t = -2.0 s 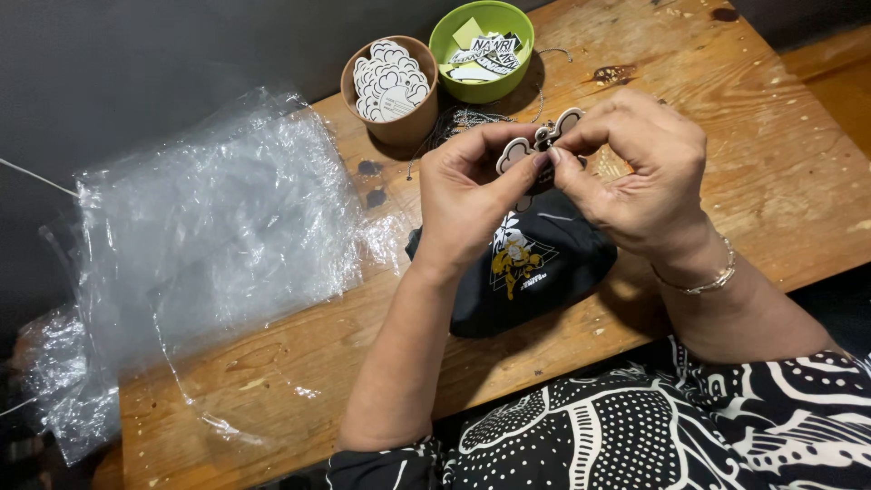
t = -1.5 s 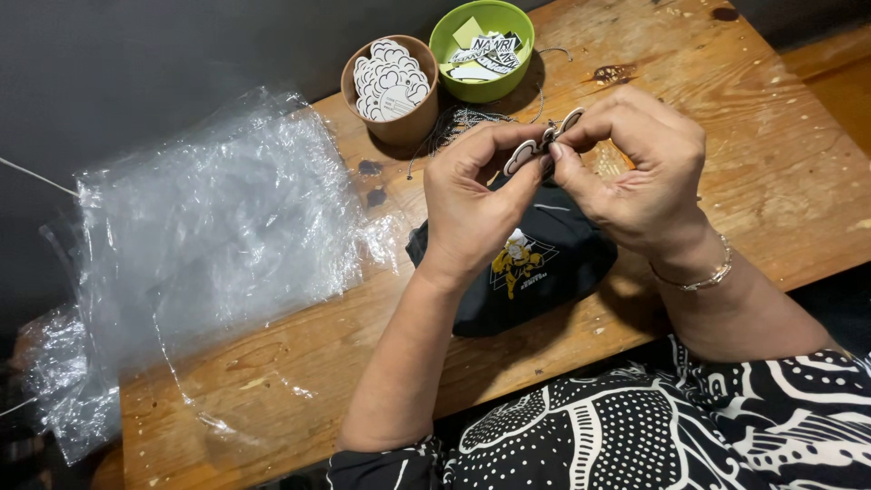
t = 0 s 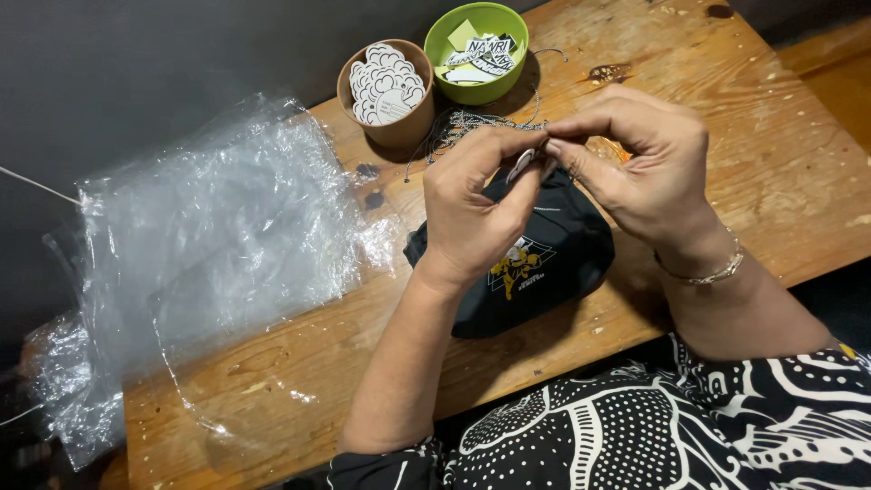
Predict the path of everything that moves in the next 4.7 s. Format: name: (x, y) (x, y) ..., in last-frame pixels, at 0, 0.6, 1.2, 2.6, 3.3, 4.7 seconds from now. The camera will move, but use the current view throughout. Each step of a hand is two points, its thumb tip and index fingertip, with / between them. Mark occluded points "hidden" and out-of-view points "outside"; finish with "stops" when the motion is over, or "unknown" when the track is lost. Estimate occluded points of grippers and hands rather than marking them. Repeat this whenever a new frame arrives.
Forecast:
skull-and-crossbones hang tag: (539, 159) (540, 177) (546, 187) (550, 180) (549, 191) (548, 240)
gray tag string: (546, 135) (544, 138) (542, 152) (534, 151) (530, 158) (565, 208)
left hand: (537, 157)/(546, 138) (530, 153)/(538, 136) (537, 164)/(543, 149) (531, 169)/(530, 133) (533, 156)/(524, 135) (523, 212)/(533, 202)
right hand: (544, 139)/(554, 135) (537, 149)/(556, 143) (541, 157)/(552, 138) (544, 147)/(540, 135) (531, 161)/(531, 153) (619, 228)/(593, 202)

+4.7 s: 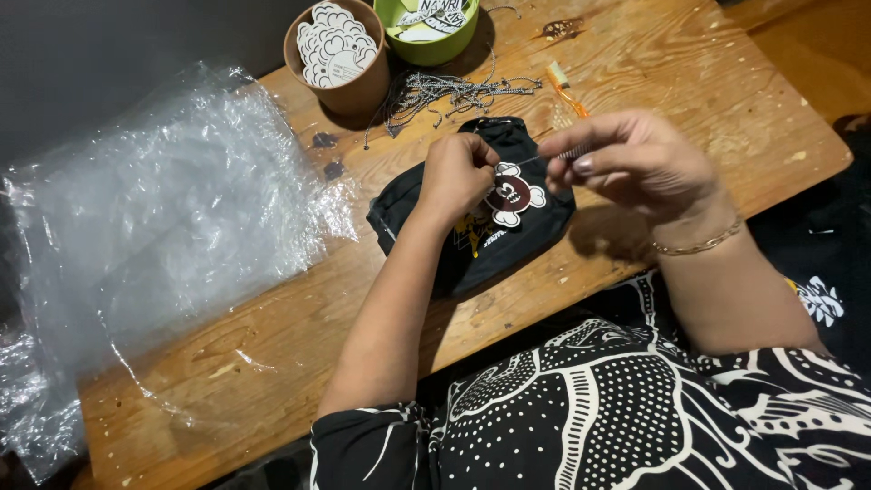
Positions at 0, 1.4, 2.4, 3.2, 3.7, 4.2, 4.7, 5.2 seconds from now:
skull-and-crossbones hang tag: (510, 195) (512, 199) (495, 190) stops
gray tag string: (525, 161) (497, 145) (475, 136) (475, 136) (474, 142) (475, 142) (476, 129) (475, 128)
folded black printed garment: (474, 222) (474, 222) (458, 215) stops
left hand: (486, 172)/(495, 160) (474, 108)/(480, 96) (457, 134)/(443, 128) (455, 128)/(451, 136) (462, 138)/(451, 131) (468, 131)/(455, 134) (479, 140)/(469, 121) (480, 145)/(467, 127)
right hand: (576, 172)/(550, 148) (495, 140)/(495, 137) (480, 122)/(476, 116) (472, 137)/(478, 132) (473, 142)/(477, 135) (475, 141)/(478, 132) (482, 133)/(477, 117) (479, 133)/(475, 118)

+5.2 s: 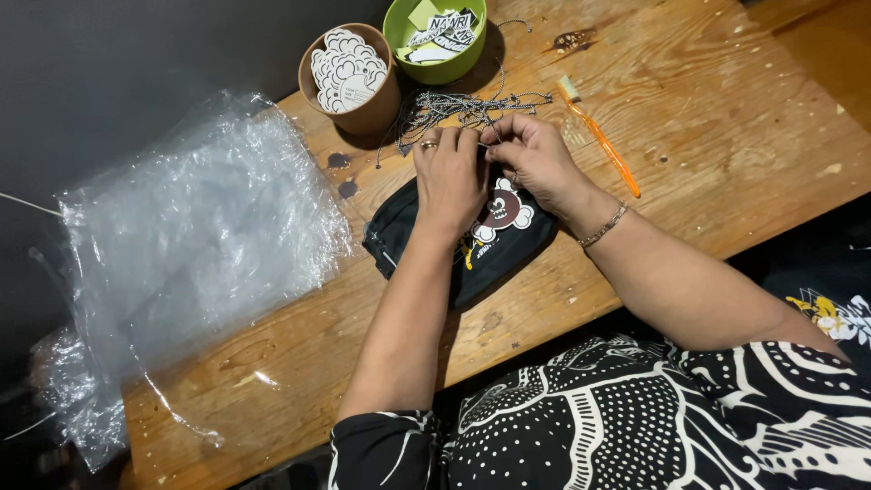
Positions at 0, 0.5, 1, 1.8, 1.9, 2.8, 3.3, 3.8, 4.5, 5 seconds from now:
gray tag string: (485, 146) (483, 150) (482, 149) (478, 151) (480, 148) (469, 143) (455, 148) (460, 146) (462, 140) (468, 138)
left hand: (490, 161)/(476, 144) (482, 163)/(467, 159) (484, 162)/(466, 153) (475, 153)/(478, 150) (482, 155)/(481, 149) (447, 164)/(462, 150) (454, 156)/(458, 149) (450, 164)/(450, 159) (452, 146)/(457, 145) (453, 155)/(461, 150)
right hand: (488, 150)/(484, 135) (493, 150)/(483, 135) (491, 150)/(482, 140) (489, 152)/(482, 142) (492, 150)/(485, 140) (486, 145)/(486, 142) (461, 152)/(455, 143) (466, 157)/(465, 152) (472, 141)/(467, 133) (470, 147)/(461, 143)

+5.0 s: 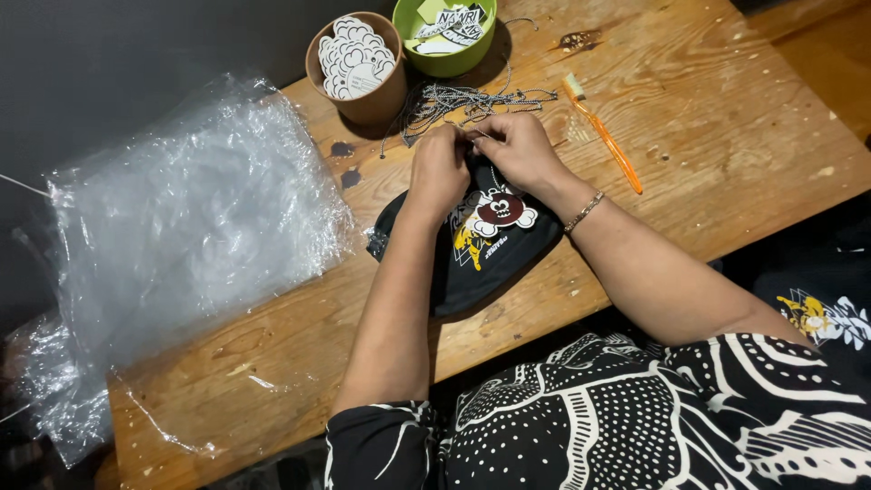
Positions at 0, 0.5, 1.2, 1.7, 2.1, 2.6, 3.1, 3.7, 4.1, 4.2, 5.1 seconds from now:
gray tag string: (472, 132) (467, 138) (470, 145) stops

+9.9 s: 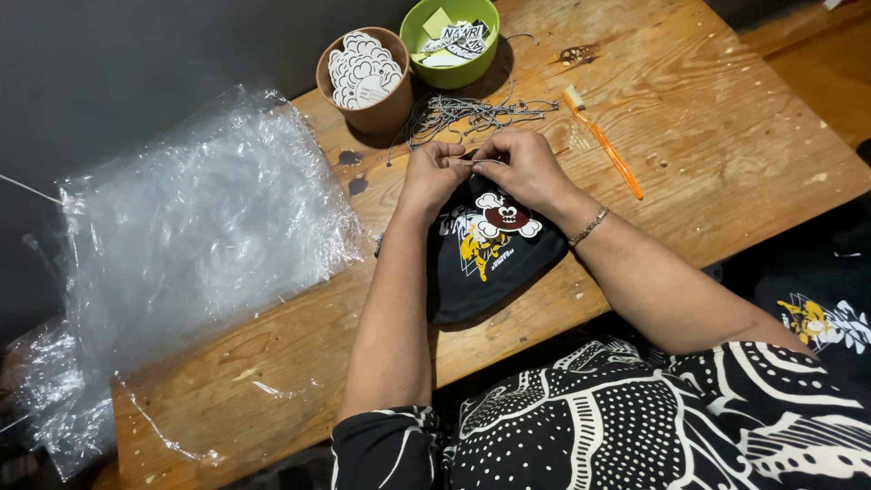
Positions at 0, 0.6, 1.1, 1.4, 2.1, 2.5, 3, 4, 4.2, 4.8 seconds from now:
left hand: (470, 167)/(463, 151) (478, 168)/(470, 148) (473, 161)/(477, 151) (477, 162)/(483, 146) (465, 154)/(473, 147) stops

